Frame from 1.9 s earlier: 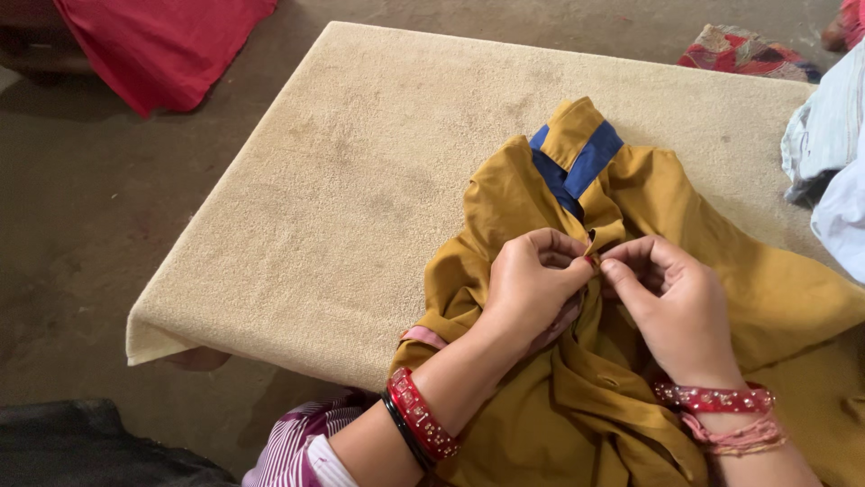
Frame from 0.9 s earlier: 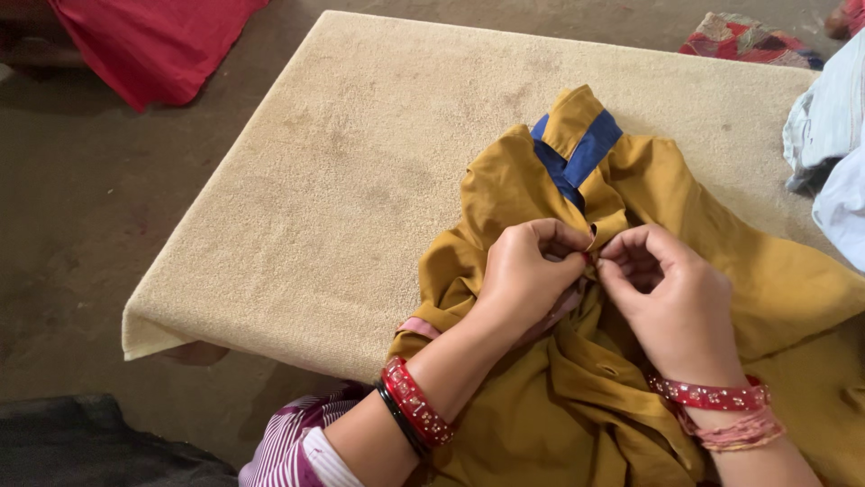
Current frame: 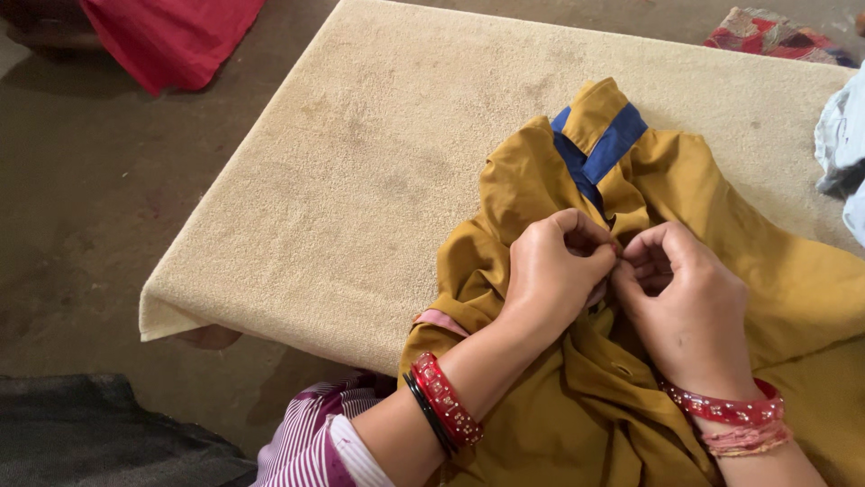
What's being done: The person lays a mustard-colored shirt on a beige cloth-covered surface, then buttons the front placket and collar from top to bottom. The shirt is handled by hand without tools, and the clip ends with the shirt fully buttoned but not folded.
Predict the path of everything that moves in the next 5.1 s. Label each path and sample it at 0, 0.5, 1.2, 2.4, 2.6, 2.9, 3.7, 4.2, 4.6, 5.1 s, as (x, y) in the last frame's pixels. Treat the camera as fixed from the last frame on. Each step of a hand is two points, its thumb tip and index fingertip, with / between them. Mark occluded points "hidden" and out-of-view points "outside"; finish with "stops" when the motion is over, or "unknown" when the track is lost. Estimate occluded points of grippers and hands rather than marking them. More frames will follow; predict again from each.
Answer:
mustard shirt with blue collar lining: (611, 319) (612, 322) (612, 317) (611, 350) (614, 356) (609, 350) (615, 370) (613, 364) (616, 363) (610, 357)
left hand: (608, 250)/(604, 246) (611, 255)/(596, 245) (605, 246)/(597, 232) (540, 303)/(533, 291) (538, 308)/(536, 285) (578, 305)/(550, 301) (595, 302)/(585, 294) (600, 291)/(584, 282) stops
right hand: (617, 262)/(634, 254) (615, 262)/(631, 255) (629, 260)/(633, 255) (645, 381)/(629, 313) (707, 325)/(681, 300) (638, 350)/(659, 317) (605, 315)/(631, 324) (628, 295)/(649, 295) (629, 299)/(642, 290) (623, 303)/(628, 290)

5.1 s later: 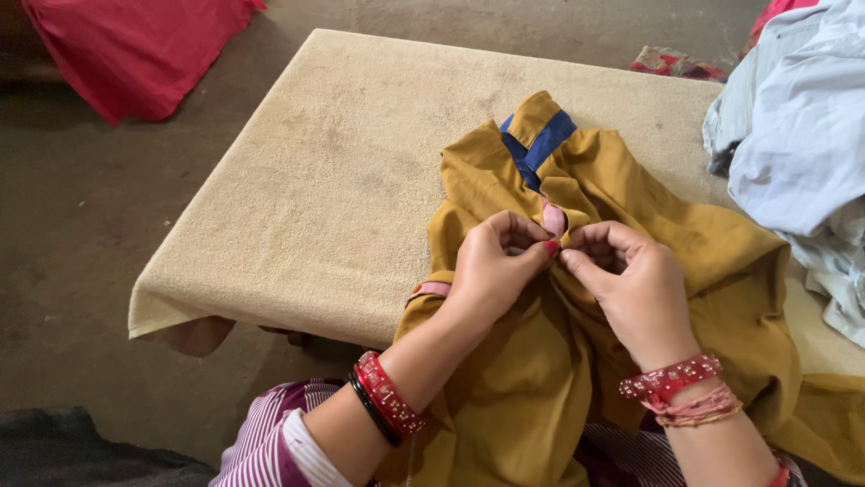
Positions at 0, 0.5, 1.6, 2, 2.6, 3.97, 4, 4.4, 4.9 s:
left hand: (552, 246)/(542, 244) (562, 253)/(553, 249) (559, 246)/(552, 249) (557, 247)/(550, 244) (556, 250)/(549, 248) (559, 257)/(576, 228) (557, 256)/(575, 224) (571, 250)/(550, 235) (564, 259)/(554, 241)
right hand: (567, 255)/(571, 245) (596, 240)/(580, 249) (565, 258)/(575, 251) (571, 256)/(577, 249) (574, 254)/(581, 248) (587, 252)/(583, 257) (587, 250)/(583, 257) (584, 253)/(579, 255) (577, 259)/(579, 256)

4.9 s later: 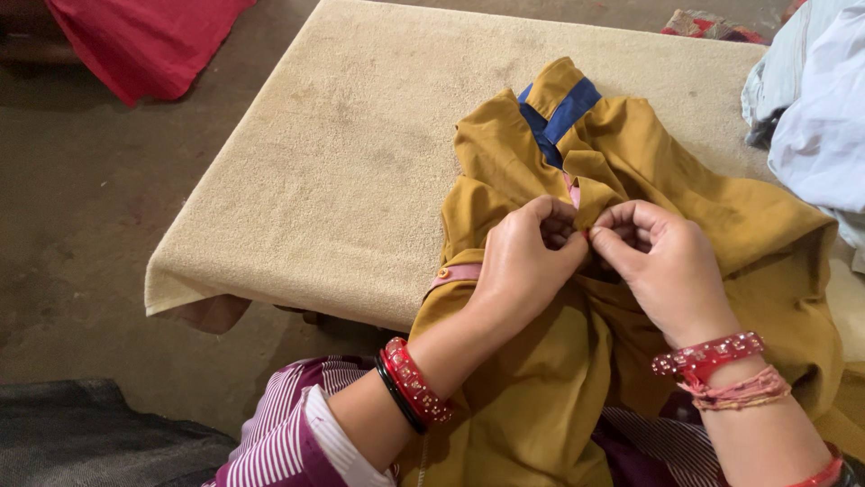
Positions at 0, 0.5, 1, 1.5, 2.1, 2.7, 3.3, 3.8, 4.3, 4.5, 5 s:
mustard shirt with blue collar lining: (587, 281) (585, 281) (583, 284) (579, 282) (577, 271) (607, 135) (612, 183) (596, 177) (591, 192) (584, 199) (586, 211)
left hand: (582, 236)/(571, 217) (578, 237)/(571, 217) (576, 233)/(569, 221) (569, 228)/(569, 214) (481, 189)/(442, 178) (465, 5)/outside (589, 232)/(581, 206) (570, 224)/(604, 177) (590, 215)/(600, 201) (574, 199)/(580, 189) (524, 162)/(544, 165)
right hand: (596, 236)/(598, 232) (593, 232)/(606, 226) (592, 228)/(607, 225) (589, 231)/(586, 235) (646, 206)/(716, 171) outside (658, 163)/(677, 141) (630, 197)/(652, 178) (609, 340)/(602, 288) (615, 341)/(592, 292) (683, 209)/(746, 186)

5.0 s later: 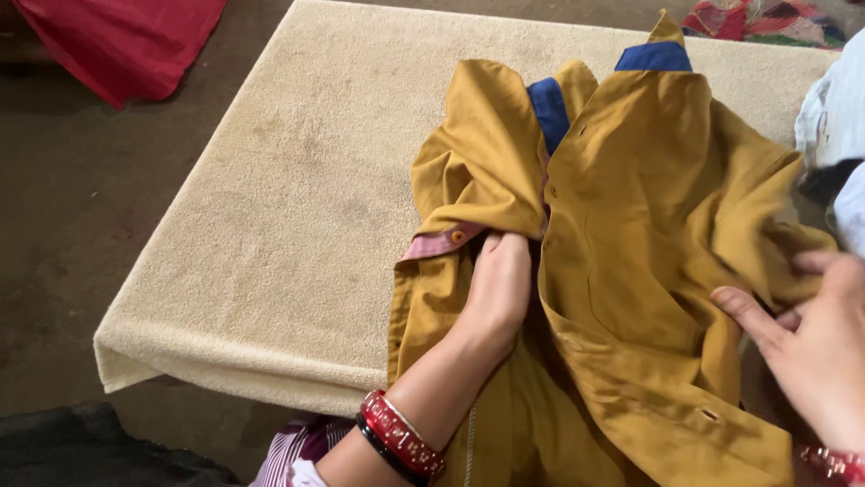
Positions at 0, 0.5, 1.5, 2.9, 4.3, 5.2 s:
mustard shirt with blue collar lining: (595, 277) (605, 251) (597, 280) (610, 277) (614, 278) (630, 264)
left hand: (518, 222)/(544, 218) (503, 198)/(571, 173) (484, 186)/(521, 188) (481, 277)/(491, 245) (560, 328)/(565, 309) (632, 292)/(622, 269)
right hand: (717, 281)/(802, 255) (768, 259)/(791, 266) (760, 387)/(702, 384) (674, 289)/(688, 274) (607, 344)/(642, 335) (648, 303)/(655, 294)

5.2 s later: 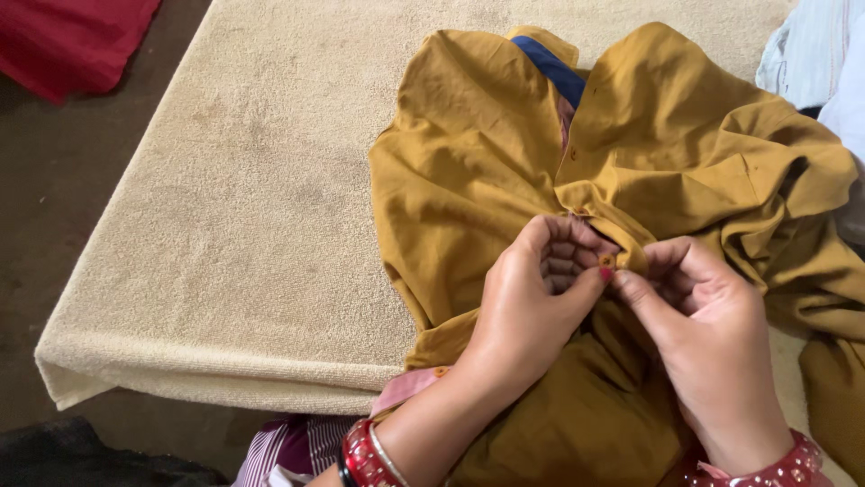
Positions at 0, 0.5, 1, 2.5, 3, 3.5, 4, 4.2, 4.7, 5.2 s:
mustard shirt with blue collar lining: (601, 237) (615, 235) (612, 231) (611, 238) (621, 246) (625, 243) (618, 245) stops
left hand: (605, 267)/(593, 243) (612, 249)/(600, 230) (605, 266)/(595, 243) (603, 259)/(599, 246) (608, 262)/(606, 247) (614, 274)/(608, 257) (609, 274)/(602, 264) (612, 276)/(607, 268) (604, 269)/(596, 253) (603, 262)/(585, 250)
right hand: (623, 277)/(630, 266) (623, 253)/(628, 250) (622, 258)/(626, 252) (624, 260)/(624, 249) (630, 271)/(635, 263) (635, 273)/(634, 263) (653, 260)/(644, 258) (664, 252)/(645, 256) (632, 282)/(639, 267) (622, 276)/(632, 263)

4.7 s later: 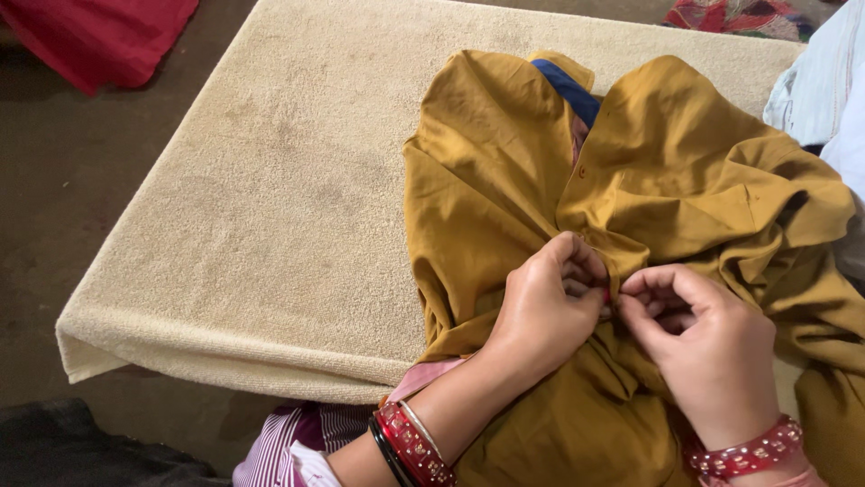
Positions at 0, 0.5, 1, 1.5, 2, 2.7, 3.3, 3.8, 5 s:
mustard shirt with blue collar lining: (619, 264) (616, 259) (612, 259) (612, 258) (619, 259) (611, 268) (615, 313) (606, 319) (624, 308)
left hand: (602, 286)/(596, 270) (601, 279)/(586, 267) (600, 284)/(580, 265) (601, 284)/(578, 268) (611, 304)/(596, 277) (596, 285)/(592, 258) (502, 335)/(524, 304) (558, 416)/(536, 369) (602, 282)/(566, 270)
right hand: (629, 301)/(636, 287) (619, 294)/(629, 282) (616, 291)/(628, 281) (619, 292)/(626, 278) (630, 297)/(639, 283) (621, 285)/(611, 288) (605, 344)/(649, 350) (601, 343)/(610, 308) (683, 284)/(708, 274)

